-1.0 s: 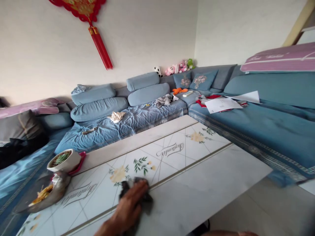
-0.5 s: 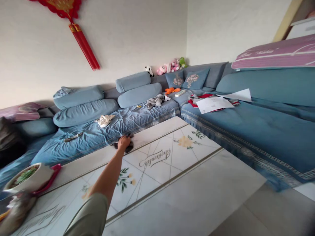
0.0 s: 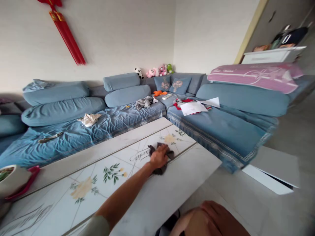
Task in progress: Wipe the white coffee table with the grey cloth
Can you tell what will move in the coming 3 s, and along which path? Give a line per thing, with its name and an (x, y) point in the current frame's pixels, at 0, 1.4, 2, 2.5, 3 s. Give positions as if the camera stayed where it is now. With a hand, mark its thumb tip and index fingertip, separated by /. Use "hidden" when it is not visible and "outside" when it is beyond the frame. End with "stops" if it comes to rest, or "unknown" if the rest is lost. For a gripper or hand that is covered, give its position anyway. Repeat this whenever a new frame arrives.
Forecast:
grey cloth: (160, 158) (209, 167) (172, 182) (190, 167) (173, 165)
left hand: (166, 156)/(168, 148) (219, 167)/(223, 159) (173, 189)/(186, 178) (194, 166)/(203, 158) (177, 161)/(184, 153)

